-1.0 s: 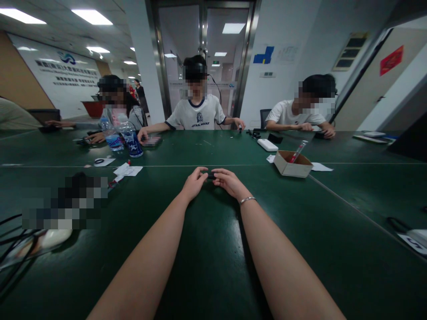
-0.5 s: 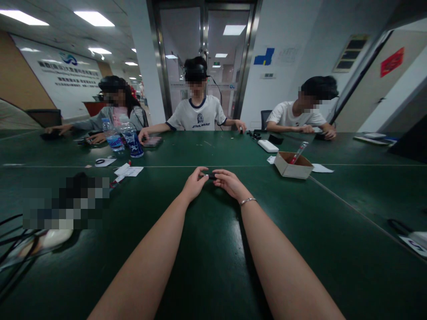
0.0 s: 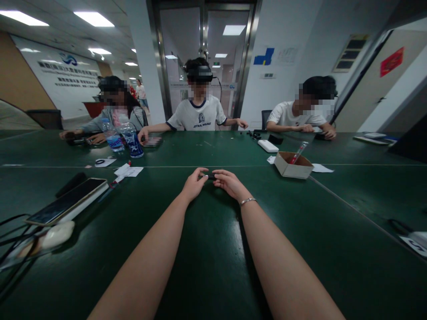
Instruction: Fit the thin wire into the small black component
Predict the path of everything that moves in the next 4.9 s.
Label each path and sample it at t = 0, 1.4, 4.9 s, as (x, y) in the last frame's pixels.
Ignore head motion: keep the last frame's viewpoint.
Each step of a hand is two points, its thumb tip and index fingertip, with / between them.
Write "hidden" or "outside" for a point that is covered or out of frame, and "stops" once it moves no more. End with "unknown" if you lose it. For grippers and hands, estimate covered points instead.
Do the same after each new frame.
small black component: (211, 176) (208, 177) (209, 193)
left hand: (206, 176)/(208, 172) (209, 182)/(208, 178) (215, 198)/(215, 188)

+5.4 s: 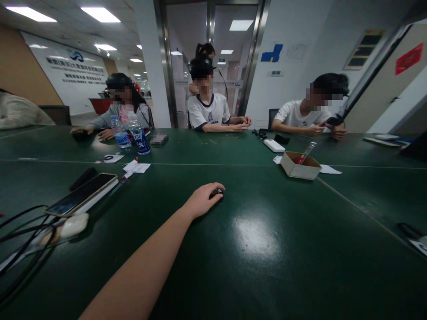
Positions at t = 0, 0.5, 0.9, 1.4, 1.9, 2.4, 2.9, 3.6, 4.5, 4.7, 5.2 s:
small black component: (217, 192) (221, 189) (208, 179) (212, 180) stops
left hand: (222, 195)/(226, 190) (224, 192)/(224, 191) (210, 178)/(211, 177) (208, 172)/(210, 174) (215, 181)/(212, 178) (215, 181)/(211, 181) (211, 173)/(208, 182) (209, 175)/(208, 178) (210, 175)/(210, 175) stops

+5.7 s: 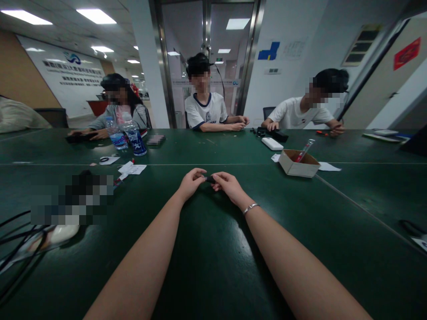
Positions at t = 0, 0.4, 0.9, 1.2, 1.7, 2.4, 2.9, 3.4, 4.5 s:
right hand: (211, 175)/(211, 177) (210, 176)/(211, 177) (210, 176)/(211, 177) (210, 176)/(211, 177) (210, 177)/(211, 177) (208, 186)/(209, 174) stops

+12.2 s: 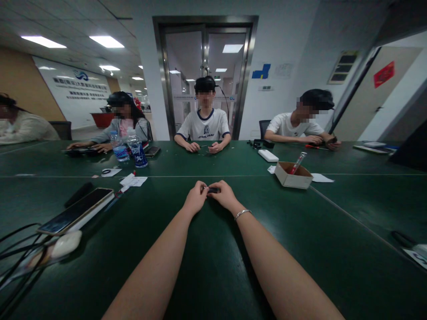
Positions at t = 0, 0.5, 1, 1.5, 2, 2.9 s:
left hand: (207, 188)/(207, 188) (206, 187)/(207, 186) (206, 185)/(206, 188) (206, 182)/(206, 191) (205, 180)/(206, 192) (206, 185)/(205, 184)
right hand: (209, 195)/(208, 189) (211, 189)/(211, 185) (212, 188)/(213, 183) (213, 190)/(213, 183) (212, 192)/(212, 183) (213, 183)/(214, 184)

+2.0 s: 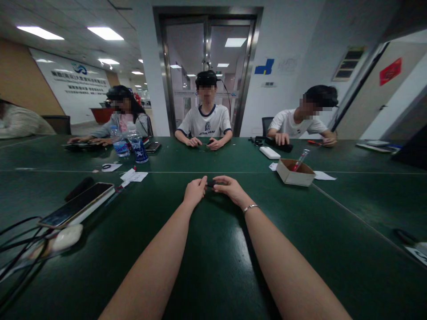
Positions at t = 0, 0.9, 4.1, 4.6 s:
left hand: (206, 176)/(207, 188) (207, 181)/(207, 180) (237, 172)/(237, 173) (207, 179)/(211, 183)

